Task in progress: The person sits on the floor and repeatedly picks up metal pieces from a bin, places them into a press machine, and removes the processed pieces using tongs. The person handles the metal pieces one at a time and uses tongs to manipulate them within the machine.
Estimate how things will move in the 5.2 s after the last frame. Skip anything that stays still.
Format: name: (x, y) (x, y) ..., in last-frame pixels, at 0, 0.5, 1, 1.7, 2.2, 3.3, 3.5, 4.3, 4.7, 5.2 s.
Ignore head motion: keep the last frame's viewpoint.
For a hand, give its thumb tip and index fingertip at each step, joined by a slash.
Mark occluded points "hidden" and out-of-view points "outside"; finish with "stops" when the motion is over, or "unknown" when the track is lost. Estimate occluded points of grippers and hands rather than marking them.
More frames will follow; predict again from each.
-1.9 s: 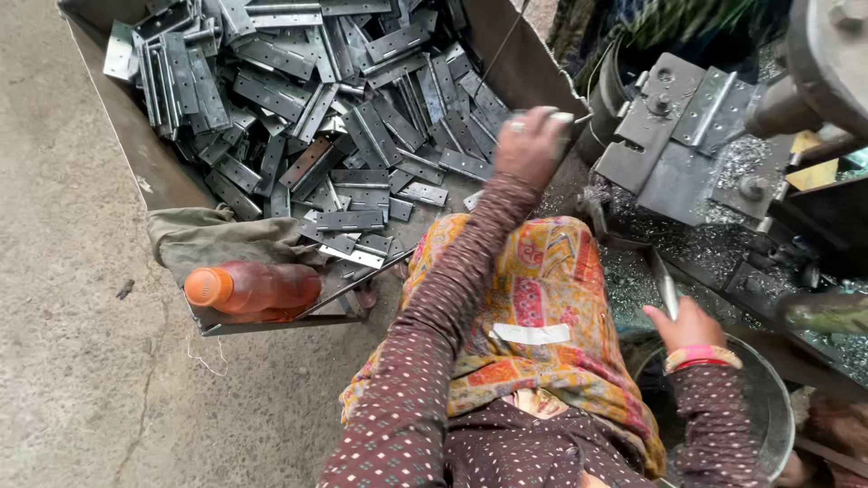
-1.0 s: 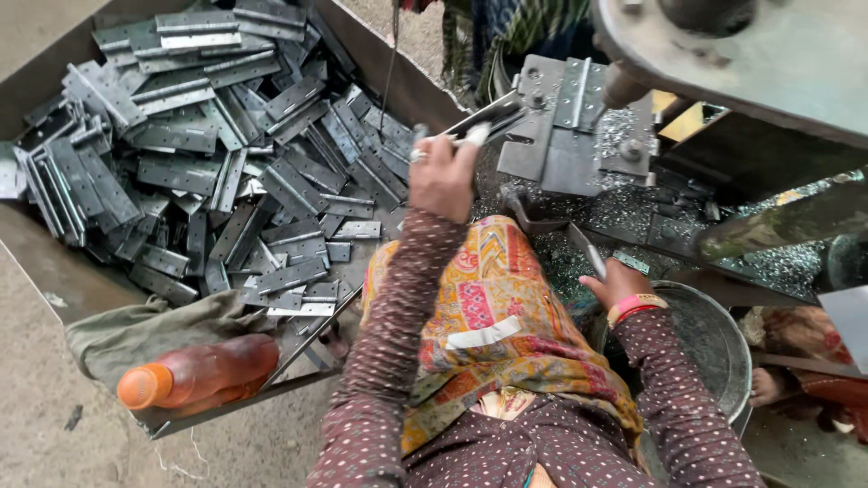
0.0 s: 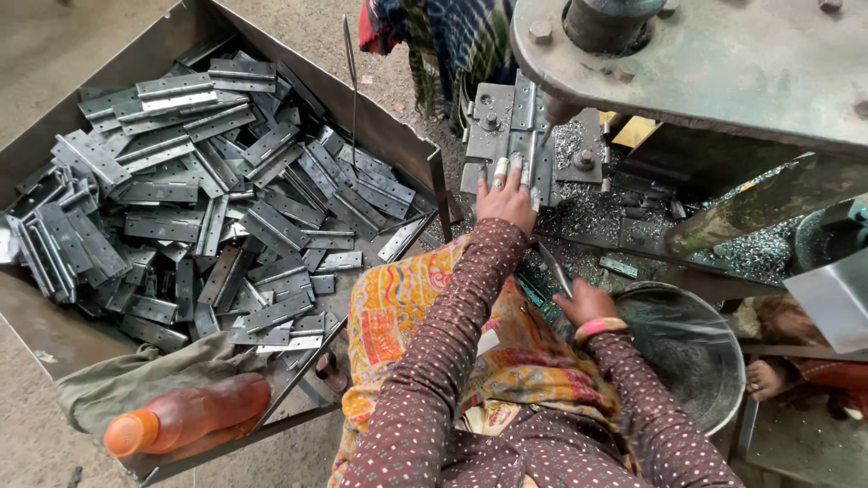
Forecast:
steel hinge: (532, 165) (531, 158) (532, 146) (527, 131) (528, 123) (506, 155) (530, 173) (532, 166) (531, 153) (532, 131)
metal lever handle: (556, 270) (552, 263) (560, 251) (548, 274) (549, 282) (574, 265) (573, 266) (552, 277) (561, 252) (560, 254)
left hand: (526, 196)/(521, 191) (522, 197)/(517, 191) (535, 177)/(522, 176) (527, 177)/(524, 171) (532, 163)/(521, 166) (518, 187)/(510, 162) (524, 209)/(518, 196) (529, 193)/(525, 185) (529, 185)/(522, 183) (529, 184)/(525, 180)
right hand: (553, 292)/(575, 291) (554, 287)/(573, 281) (559, 280)/(582, 274) (548, 296)/(568, 294) (549, 301)/(568, 298) (591, 242)/(605, 238) (585, 246)/(598, 244) (551, 297)/(571, 289) (557, 285)/(582, 277) (553, 285)/(580, 278)

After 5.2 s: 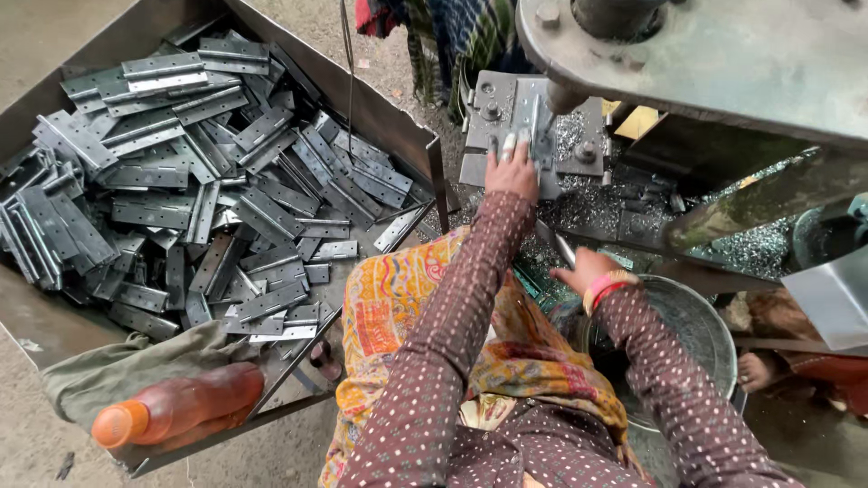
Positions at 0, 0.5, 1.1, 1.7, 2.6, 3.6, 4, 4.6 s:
steel hinge: (533, 123) (531, 114) (537, 99) (537, 99) (537, 99) (537, 99) (537, 99) hidden
steel hinge: hidden hidden hidden hidden (377, 213) (532, 177) (535, 155) (535, 139)
steel hinge: hidden hidden hidden (302, 215) (326, 229) stops
metal lever handle: (562, 248) (563, 249) (574, 256) (583, 251) (573, 238) (567, 245) (557, 266) (556, 267)
left hand: (530, 177)/(526, 174) (524, 175)/(529, 165) (447, 166)/(441, 149) (289, 219)/(263, 213) (370, 212)/(365, 210) (538, 214)/(520, 199) (530, 194)/(525, 180) (531, 175)/(524, 164)
right hand: (555, 279)/(581, 272) (556, 281)/(583, 277) (562, 279)/(589, 274) (578, 280)/(604, 277) (569, 265)/(597, 261) (559, 271)/(587, 264) (557, 292)/(574, 287) (558, 289)/(577, 288)

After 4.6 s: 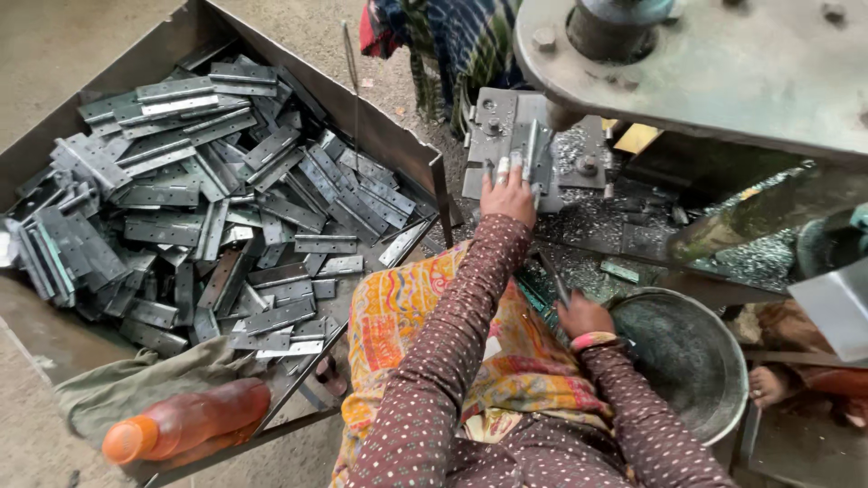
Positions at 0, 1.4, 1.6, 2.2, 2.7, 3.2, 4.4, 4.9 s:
steel hinge: (532, 152) (530, 168) (540, 209) (519, 169) (535, 169) (529, 158) (530, 115) (530, 115)
metal lever handle: (555, 278) (562, 256) (577, 266) (574, 269) (555, 279) (551, 284) (562, 272) (572, 268)
left hand: (529, 187)/(521, 176) (528, 226)/(526, 214) (533, 229)/(534, 220) (512, 204)/(508, 186) (524, 210)/(522, 202) (524, 197)/(520, 193) (512, 173)/(513, 164) (351, 211)/(355, 182)
right hand: (557, 299)/(576, 298) (572, 251)/(596, 246) (584, 245)/(611, 237) (581, 251)/(606, 243) (550, 305)/(574, 291) (551, 308)/(569, 302) (557, 296)/(580, 292) (566, 293)/(595, 295)

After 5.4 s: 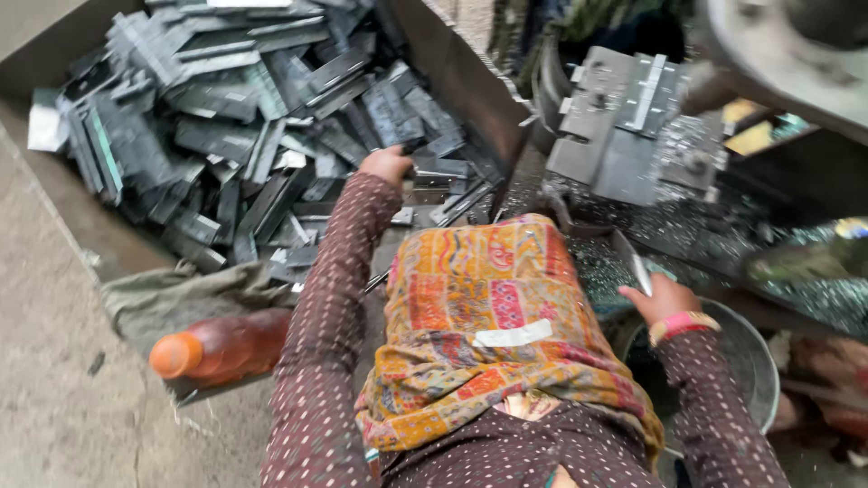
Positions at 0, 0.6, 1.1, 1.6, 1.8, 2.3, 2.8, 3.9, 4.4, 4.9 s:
steel hinge: (411, 149) (605, 159) (628, 182) (630, 167) (630, 168) (632, 141) (634, 129) (644, 221) (611, 155) (634, 165)
metal lever handle: (633, 263) (626, 267) (628, 261) (619, 264) (607, 280) (604, 280) (603, 282) (655, 282) (648, 281) (624, 263)
left hand: (405, 176)/(410, 167) (583, 191)/(576, 167) (623, 232)/(608, 221) (618, 202)/(609, 192) (611, 209)/(603, 201) (614, 189)/(606, 184) (618, 183)/(612, 182) (624, 239)/(626, 227) (603, 187)/(604, 158) (620, 200)/(613, 190)
right hand: (622, 291)/(649, 291) (615, 291)/(640, 291) (617, 289)/(645, 287) (609, 294)/(634, 294) (602, 303)/(622, 302) (602, 302)/(620, 303) (598, 304)/(617, 304) (674, 260)/(704, 257) (672, 263)/(698, 261) (630, 284)/(667, 276)

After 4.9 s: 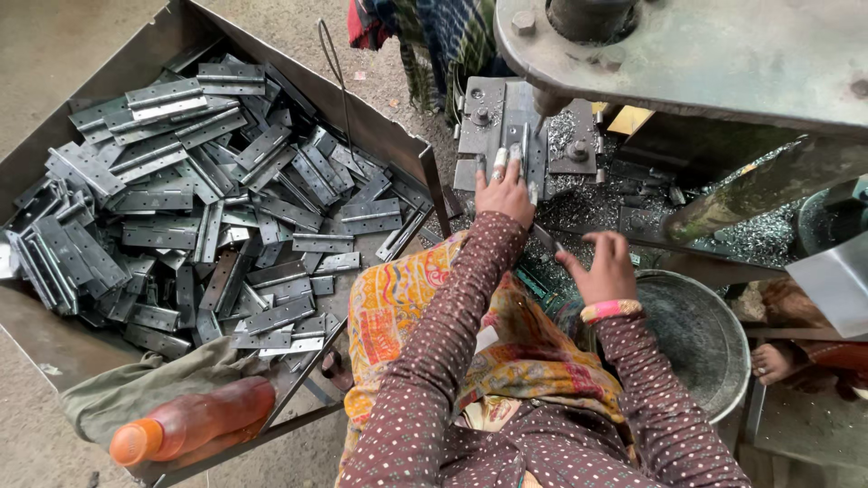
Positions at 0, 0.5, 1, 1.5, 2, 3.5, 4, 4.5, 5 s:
steel hinge: (525, 157) (522, 138) (524, 127) (523, 110) (523, 107) (523, 107) (523, 107) hidden hidden
steel hinge: (370, 216) (370, 216) (370, 216) (370, 216) (370, 216) (528, 191) (525, 158) (523, 148) (529, 132)
metal lever handle: (551, 247) (559, 241) (559, 247) (562, 244) (572, 253) (562, 251) (554, 267) (552, 276) (558, 267)
left hand: (524, 191)/(519, 184) (521, 181)/(517, 176) (522, 182)/(517, 175) (520, 174)/(519, 170) (436, 172)/(431, 153) (538, 218)/(513, 201) (518, 196)/(515, 187) (525, 184)/(517, 174) (526, 176)/(523, 175)
right hand: (560, 264)/(592, 248) (558, 277)/(579, 264) (558, 280)/(581, 271) (559, 277)/(584, 266) (569, 284)/(595, 277) (555, 281)/(582, 267) (555, 297)/(576, 292) (553, 297)/(573, 291) (557, 289)/(580, 286)

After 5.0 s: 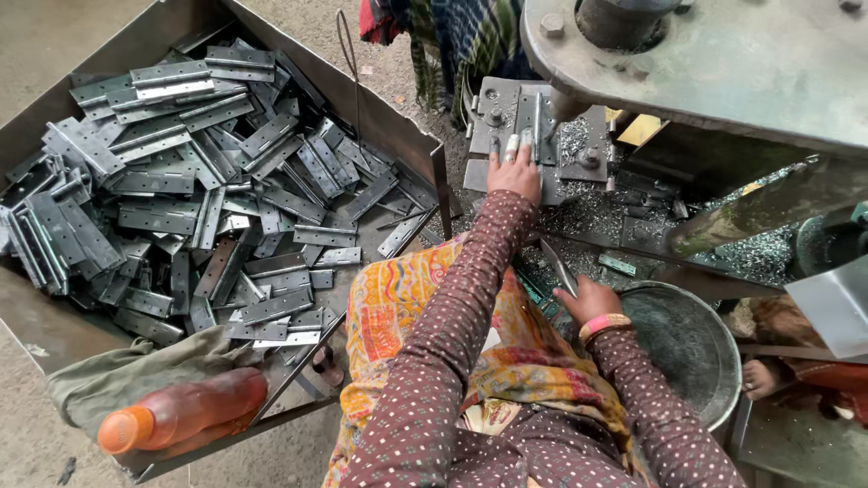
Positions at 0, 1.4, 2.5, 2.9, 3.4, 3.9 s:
steel hinge: (537, 129) (532, 140) (534, 167) (531, 160) (537, 140) (538, 127)
metal lever handle: (559, 267) (557, 246) (576, 260) (555, 267) (561, 258) (561, 255)
left hand: (533, 173)/(529, 172) (526, 193)/(523, 192) (533, 200)/(529, 183) (528, 196)/(523, 186) (532, 174)/(528, 168) (536, 170)/(531, 167)
right hand: (557, 289)/(580, 286) (565, 257)/(588, 253) (590, 236)/(610, 231) (551, 290)/(578, 269) (559, 284)/(581, 274) (560, 287)/(581, 277)

